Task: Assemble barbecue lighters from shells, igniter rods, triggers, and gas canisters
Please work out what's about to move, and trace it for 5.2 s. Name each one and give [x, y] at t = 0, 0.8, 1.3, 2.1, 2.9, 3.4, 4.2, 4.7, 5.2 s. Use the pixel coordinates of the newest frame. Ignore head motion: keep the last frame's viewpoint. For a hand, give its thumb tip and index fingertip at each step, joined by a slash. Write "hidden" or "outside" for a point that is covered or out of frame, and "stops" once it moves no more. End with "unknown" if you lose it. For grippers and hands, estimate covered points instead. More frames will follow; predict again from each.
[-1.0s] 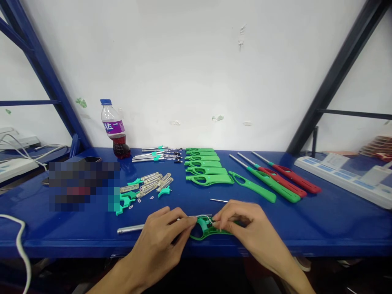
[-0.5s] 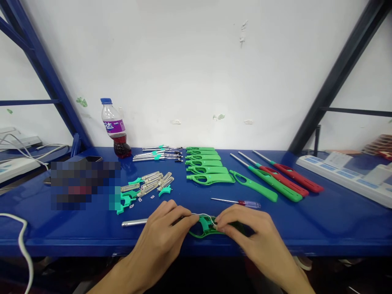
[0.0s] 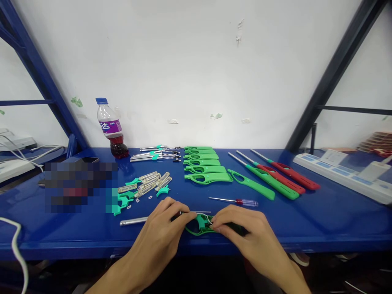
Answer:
left hand: [185, 215]/[199, 215] [186, 212]/[194, 219] [186, 215]/[199, 207] [187, 211]/[197, 216] [182, 214]/[199, 218] [196, 225]/[201, 224] [195, 225]/[202, 218] [197, 224]/[202, 223] [195, 225]/[202, 223]

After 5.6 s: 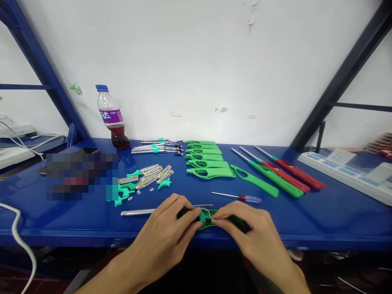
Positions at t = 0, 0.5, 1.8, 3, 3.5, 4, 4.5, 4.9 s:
left hand: [197, 218]/[205, 216] [196, 217]/[206, 213] [174, 208]/[183, 211] [175, 207]/[178, 215] [173, 204]/[181, 209] [174, 205]/[183, 208] [171, 204]/[183, 209] [170, 203]/[183, 206]
right hand: [215, 217]/[214, 222] [215, 218]/[210, 222] [211, 225]/[206, 223] [212, 225]/[207, 224] [212, 224]/[207, 223] stops

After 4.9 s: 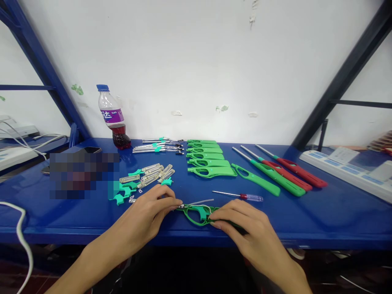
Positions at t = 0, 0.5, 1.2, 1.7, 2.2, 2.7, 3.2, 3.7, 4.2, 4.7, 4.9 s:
left hand: [172, 202]/[185, 205] [173, 204]/[184, 208] [174, 204]/[182, 212] [171, 205]/[184, 211] [183, 206]/[193, 205] [183, 207]/[197, 208] [182, 208]/[198, 208] [171, 190]/[180, 189] [158, 180]/[155, 185] [149, 180]/[150, 186] [157, 177]/[156, 183]
right hand: [214, 220]/[208, 222] [215, 220]/[208, 222] [215, 220]/[208, 222] [215, 220]/[208, 221] [214, 213]/[207, 209] [213, 214]/[200, 211] [217, 209]/[211, 203] [230, 201]/[224, 201] [215, 162]/[211, 165] [211, 165]/[207, 169] [207, 168]/[203, 173]

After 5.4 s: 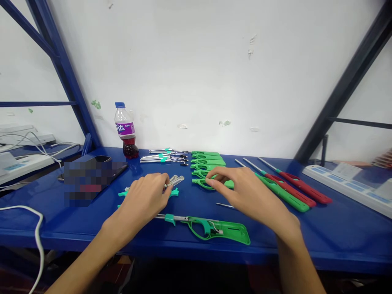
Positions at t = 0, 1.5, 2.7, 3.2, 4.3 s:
clear gas canister: [167, 186] [210, 185] [204, 185] [205, 183] [242, 179]
small metal valve lever: hidden [161, 187] [189, 181] [193, 180] [229, 173]
left hand: [169, 186]/[168, 191] [162, 184]/[161, 188] [193, 173]/[184, 188] [193, 176]/[186, 193] [207, 196]/[210, 202]
right hand: [207, 179]/[206, 184] [199, 183]/[205, 194] [195, 186]/[198, 195] [197, 183]/[198, 185] [234, 184]/[226, 176]

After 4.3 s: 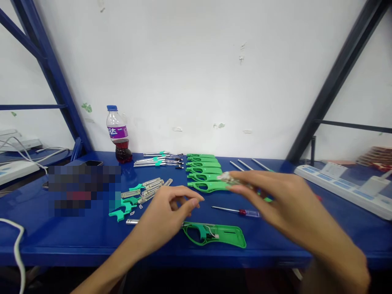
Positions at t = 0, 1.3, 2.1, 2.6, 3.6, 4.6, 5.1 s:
clear gas canister: [236, 181] [230, 219] [229, 220] [229, 221] [228, 221] [227, 222] [228, 224]
left hand: [202, 200]/[205, 206] [209, 218]/[215, 225] [209, 218]/[215, 225] [210, 217]/[215, 225] [208, 215]/[213, 221] [207, 217]/[210, 226] [208, 218]/[211, 227]
right hand: [229, 187]/[220, 179] [229, 215]/[220, 221] [229, 216]/[220, 219] [228, 220]/[216, 217] [226, 223]/[216, 218] [227, 225]/[215, 214] [225, 228]/[214, 216]

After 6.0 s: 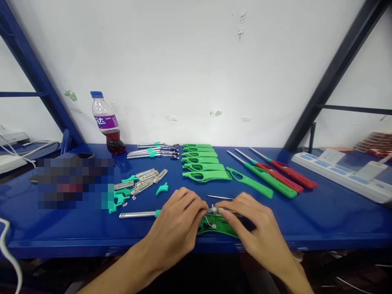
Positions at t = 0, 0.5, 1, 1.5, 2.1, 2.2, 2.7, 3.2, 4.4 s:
clear gas canister: [225, 212] [226, 213] [226, 214] [227, 214] [228, 216] [229, 216] [228, 217] [225, 215] [230, 221]
left hand: [203, 208]/[209, 215] [204, 210]/[211, 215] [204, 211]/[212, 216] [210, 213]/[214, 216] [207, 210]/[213, 213] [200, 204]/[210, 208] [174, 213]/[180, 214] [173, 211]/[179, 225] [174, 210]/[178, 226]
right hand: [222, 210]/[215, 211] [222, 214]/[215, 212] [224, 212]/[216, 212] [225, 208]/[220, 216] [218, 215]/[215, 212] [219, 215]/[216, 212] [219, 214]/[217, 219] [215, 214]/[213, 214] [224, 219]/[215, 216]

